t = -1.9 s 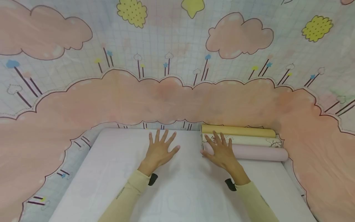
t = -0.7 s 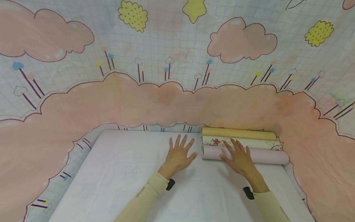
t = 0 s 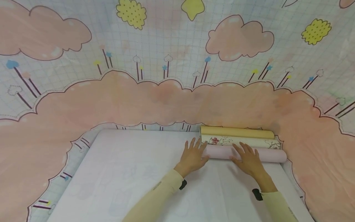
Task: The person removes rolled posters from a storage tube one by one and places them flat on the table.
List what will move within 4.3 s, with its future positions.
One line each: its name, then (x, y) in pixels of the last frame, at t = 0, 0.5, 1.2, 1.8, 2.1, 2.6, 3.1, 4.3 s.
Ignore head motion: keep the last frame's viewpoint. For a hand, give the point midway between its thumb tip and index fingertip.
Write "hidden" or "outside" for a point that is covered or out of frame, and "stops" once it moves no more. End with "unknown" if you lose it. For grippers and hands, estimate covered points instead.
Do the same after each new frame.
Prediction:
pink storage tube: (244, 154) (244, 154) (243, 154) (244, 156) (243, 156) (237, 157) (227, 159) (205, 163)
left hand: (204, 149) (211, 151) (212, 153) (212, 152) (209, 152) (199, 155) (189, 157) (169, 163)
right hand: (228, 150) (233, 152) (239, 154) (241, 156) (239, 156) (231, 157) (222, 159) (202, 163)

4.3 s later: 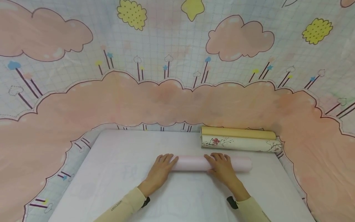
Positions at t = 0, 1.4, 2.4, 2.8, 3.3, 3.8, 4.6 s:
poster with two group photos: hidden hidden hidden (158, 161) (155, 161) (152, 161) (148, 162)
left hand: (169, 163) (156, 160) (158, 159) (155, 160) (150, 160) (143, 160) (134, 160)
right hand: (202, 164) (176, 162) stops

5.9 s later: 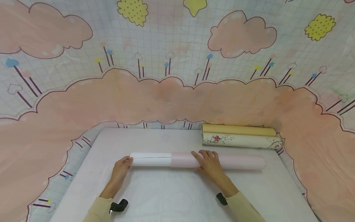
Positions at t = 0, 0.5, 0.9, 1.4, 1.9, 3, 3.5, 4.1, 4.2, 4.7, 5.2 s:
pink storage tube: (219, 161) (223, 161) (226, 162) (232, 163) (242, 164) (247, 153) stops
poster with two group photos: (151, 159) (152, 159) (153, 159) (154, 159) (149, 156) (147, 155) (156, 157) (175, 158) (177, 158) (179, 159) (180, 162)
left hand: (129, 158) (126, 158) (125, 157) (121, 157) (110, 158) (107, 159) (116, 157) (138, 151) (140, 151) (147, 151) (148, 150)
right hand: (190, 160) (194, 161) (197, 161) (203, 161) (212, 159) (220, 152) (219, 149) (207, 149) (204, 151) (193, 160) (194, 160)

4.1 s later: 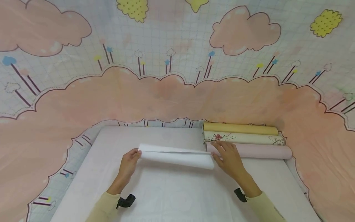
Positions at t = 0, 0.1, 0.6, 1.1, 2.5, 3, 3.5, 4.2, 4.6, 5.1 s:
poster with two group photos: (176, 157) (178, 157) (180, 158) (181, 161) (183, 152) (180, 151) (180, 151) (179, 156) stops
left hand: (138, 151) (141, 150) (148, 150) (149, 149) (155, 150) (161, 153) (155, 151) (157, 154) (154, 154) (154, 154)
right hand: (208, 149) (205, 150) (194, 159) (195, 160) (201, 153) (199, 154) stops

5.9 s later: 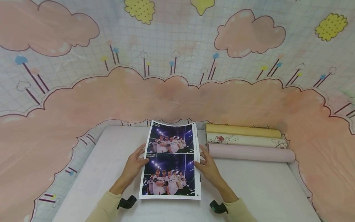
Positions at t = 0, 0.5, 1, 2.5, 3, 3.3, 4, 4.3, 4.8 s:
poster with two group photos: (171, 154) (161, 153) (149, 152) (130, 149) stops
left hand: (144, 151) (134, 150) (123, 149) (105, 146) (105, 144) (105, 142) (117, 140) (129, 144) (148, 149)
right hand: (193, 154) (184, 153) (171, 153) (151, 149) (150, 151) (151, 149) (160, 148) (170, 154) (192, 160)

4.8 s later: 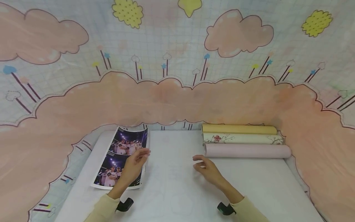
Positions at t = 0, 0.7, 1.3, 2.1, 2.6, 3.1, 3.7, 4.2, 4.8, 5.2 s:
left hand: (144, 152) (166, 146) (186, 141) (199, 139) (203, 139) (206, 132) (209, 128) (202, 129) (196, 137) (191, 144)
right hand: (189, 161) (217, 149) (226, 141) (223, 137) (222, 137) (227, 135) (234, 134) (230, 132) (226, 138) (223, 145)

